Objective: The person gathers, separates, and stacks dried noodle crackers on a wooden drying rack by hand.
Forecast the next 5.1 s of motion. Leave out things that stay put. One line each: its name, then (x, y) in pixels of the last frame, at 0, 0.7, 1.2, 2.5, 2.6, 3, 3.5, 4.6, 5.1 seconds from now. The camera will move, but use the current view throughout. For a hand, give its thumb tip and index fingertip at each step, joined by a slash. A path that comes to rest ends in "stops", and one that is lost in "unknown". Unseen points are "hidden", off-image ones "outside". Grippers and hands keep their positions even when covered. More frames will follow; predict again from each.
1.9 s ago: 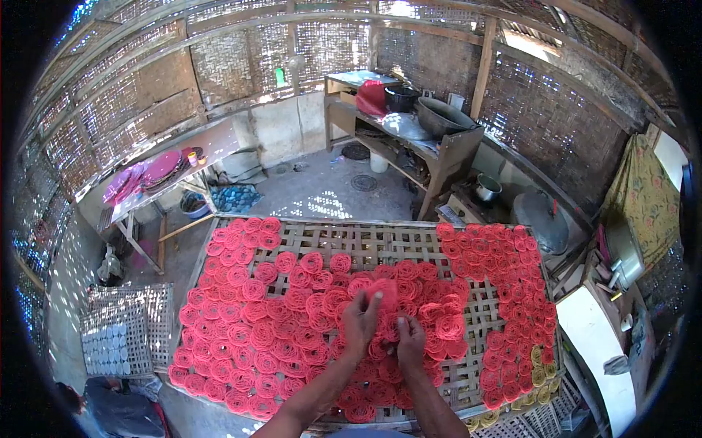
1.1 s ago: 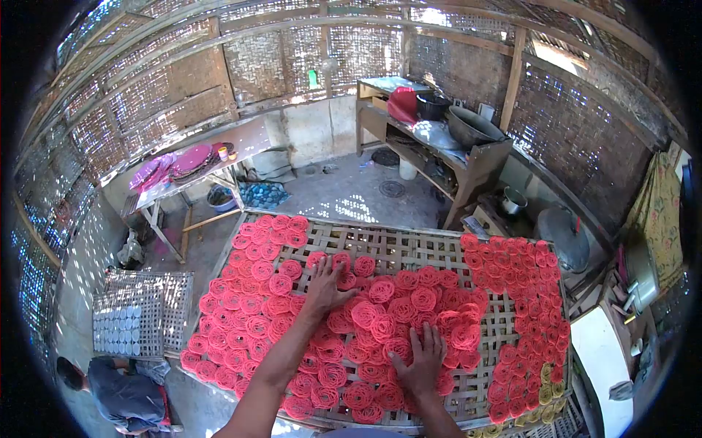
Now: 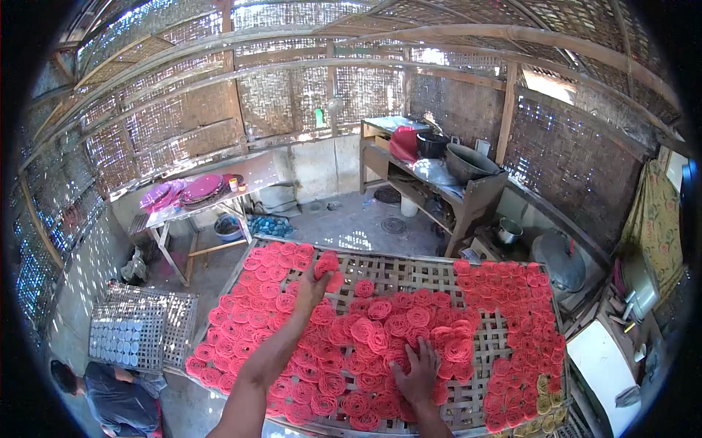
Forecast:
pile of red noodle crackers: (393, 331) (399, 344) (388, 345) (318, 326) (315, 325) (343, 334) (360, 331) (348, 332) (346, 335)
left hand: (331, 275)/(324, 264) (373, 338)/(360, 308) (322, 417)/(296, 383) (305, 331)/(309, 316) (304, 323)/(307, 311) (325, 310)/(324, 301) (340, 316)/(343, 314) (342, 327)/(346, 324) (342, 330)/(343, 327)
right hand: (390, 364)/(408, 349) (370, 397)/(380, 370) (348, 403)/(352, 373) (321, 341)/(320, 320) (323, 337)/(323, 316) (359, 318)/(363, 308) (383, 310)/(388, 302) (360, 313)/(373, 312) (367, 312)/(376, 313)

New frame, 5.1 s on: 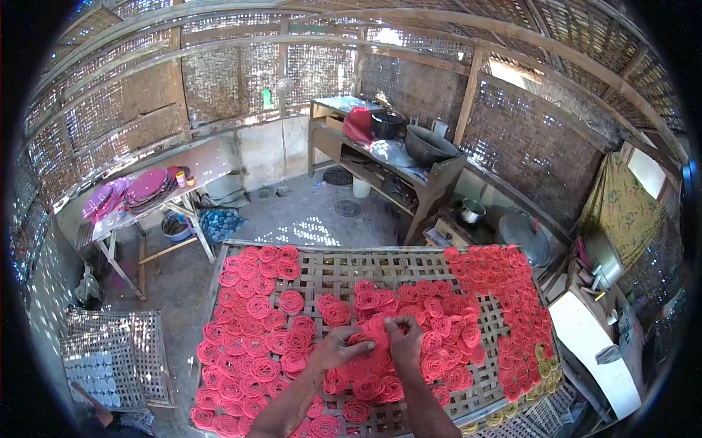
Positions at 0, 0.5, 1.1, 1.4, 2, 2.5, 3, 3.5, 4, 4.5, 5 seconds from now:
left hand: (373, 346)/(369, 342) (362, 329)/(364, 322) (363, 332)/(361, 317) (354, 319)/(360, 316) (364, 337)/(368, 335) (377, 353)/(376, 345) (371, 342)/(370, 335) (351, 317)/(351, 319) (358, 322)/(354, 314) (380, 349)/(376, 345) (320, 350)/(301, 319)
right hand: (386, 320)/(393, 318) (389, 334)/(382, 335) (394, 330)/(395, 333) (379, 342)/(379, 335) (382, 347)/(377, 343) (390, 347)/(383, 348) (390, 348)/(382, 345) (393, 344)/(404, 330) (390, 353)/(384, 349) (390, 348)/(381, 346) (345, 411)/(358, 372)

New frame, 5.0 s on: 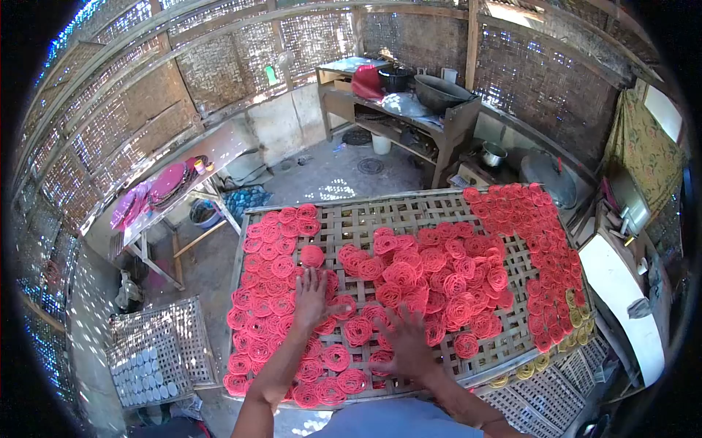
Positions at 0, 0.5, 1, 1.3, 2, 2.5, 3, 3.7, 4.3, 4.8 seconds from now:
pile of red noodle crackers: (395, 293) (366, 313) (387, 302) (379, 331) (378, 304) (364, 295) (398, 279) stops
left hand: (344, 302)/(322, 273) (351, 301)/(341, 286) (369, 304)/(355, 277) (364, 376)/(361, 329) (369, 297)/(375, 295) (331, 280)/(321, 274) (279, 226)/(258, 217) (314, 217)/(278, 203) (327, 224)/(313, 207) (350, 220)/(343, 205)
right hand: (367, 363)/(378, 319) (369, 333)/(373, 309) (399, 324)/(407, 296) (383, 343)/(386, 317) (379, 313)/(389, 298) (386, 301)/(396, 284) (374, 321)/(383, 301) (373, 318)/(382, 303) (375, 319)/(382, 303) (377, 313)/(387, 289)

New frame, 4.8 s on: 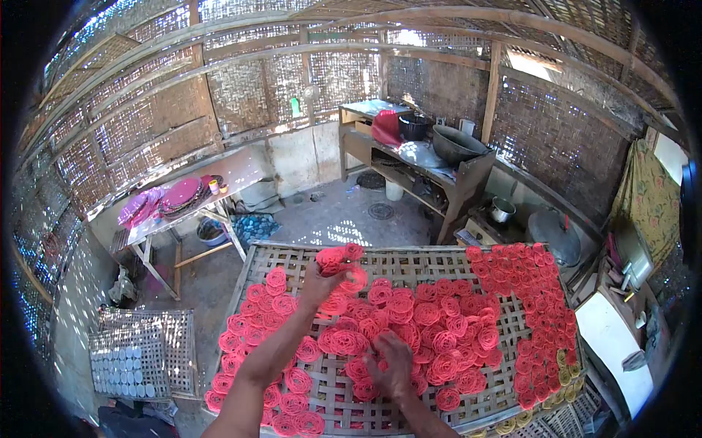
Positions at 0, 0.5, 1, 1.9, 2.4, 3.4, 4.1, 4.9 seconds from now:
pile of red noodle crackers: (389, 328) (372, 326) (393, 332) (410, 346) (411, 319) (401, 344) (401, 344) (356, 346)
left hand: (350, 272)/(346, 256) (343, 301)/(343, 303) (379, 331)/(378, 331) (400, 351)/(383, 311) (411, 323)/(407, 306) (235, 388)/(221, 381) (279, 364)/(264, 355) (301, 344)/(300, 340)
right hand: (365, 360)/(377, 339) (397, 330)/(393, 327) (407, 329)/(408, 320) (424, 356)/(467, 337) (408, 325)/(431, 306) (283, 393)/(283, 366) (291, 388)/(282, 353) (371, 331)/(377, 330)

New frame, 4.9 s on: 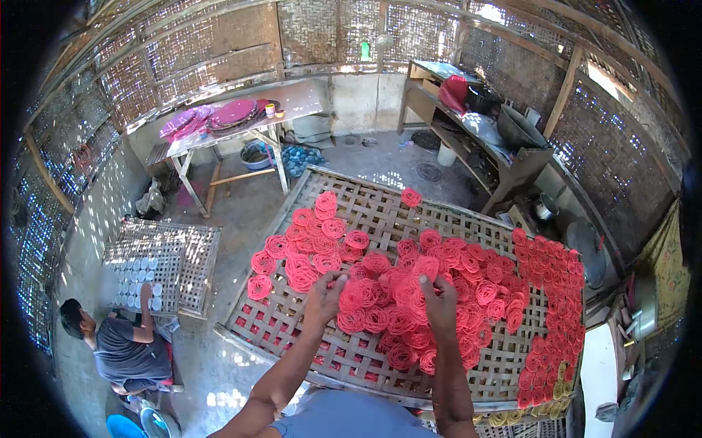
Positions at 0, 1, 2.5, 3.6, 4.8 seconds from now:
pile of red noodle crackers: (395, 293) (426, 290) (395, 287) (405, 295) (423, 301)
left hand: (345, 278)/(343, 273) (328, 229)/(297, 217) (369, 281)/(365, 272) (396, 296)/(400, 289) (417, 304)/(414, 297)
right hand: (420, 280)/(422, 281) (408, 296)/(422, 285) (419, 300)/(437, 273) (417, 291)/(435, 267) (445, 287)/(434, 286)

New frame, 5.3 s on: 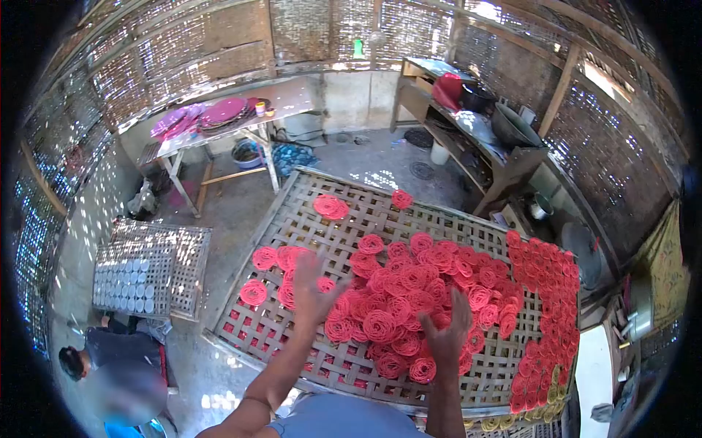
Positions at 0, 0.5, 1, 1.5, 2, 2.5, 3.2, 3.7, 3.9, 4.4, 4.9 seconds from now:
pile of red noodle crackers: (406, 301) (379, 294) (381, 281) (407, 296) (417, 299) (423, 284) (414, 279) (411, 292) (416, 299) (415, 316) (426, 279)
left hand: (348, 283)/(323, 254) (336, 276)/(328, 260) (366, 262)/(360, 258) (397, 303)/(389, 278) (381, 287)/(355, 251) (422, 292)/(417, 252) (397, 256)/(380, 232) (397, 284)/(374, 240) (356, 349)/(343, 282) (389, 349)/(393, 299) (407, 295)/(387, 239)
right hand: (414, 318)/(454, 290) (391, 328)/(419, 297) (404, 292)/(418, 274) (428, 289)/(426, 282) (463, 295)/(499, 283) (428, 292)/(452, 273) (449, 292)/(459, 281) (443, 317)/(463, 301) (435, 371)/(481, 338) (403, 347)/(449, 322) (434, 300)/(478, 266)

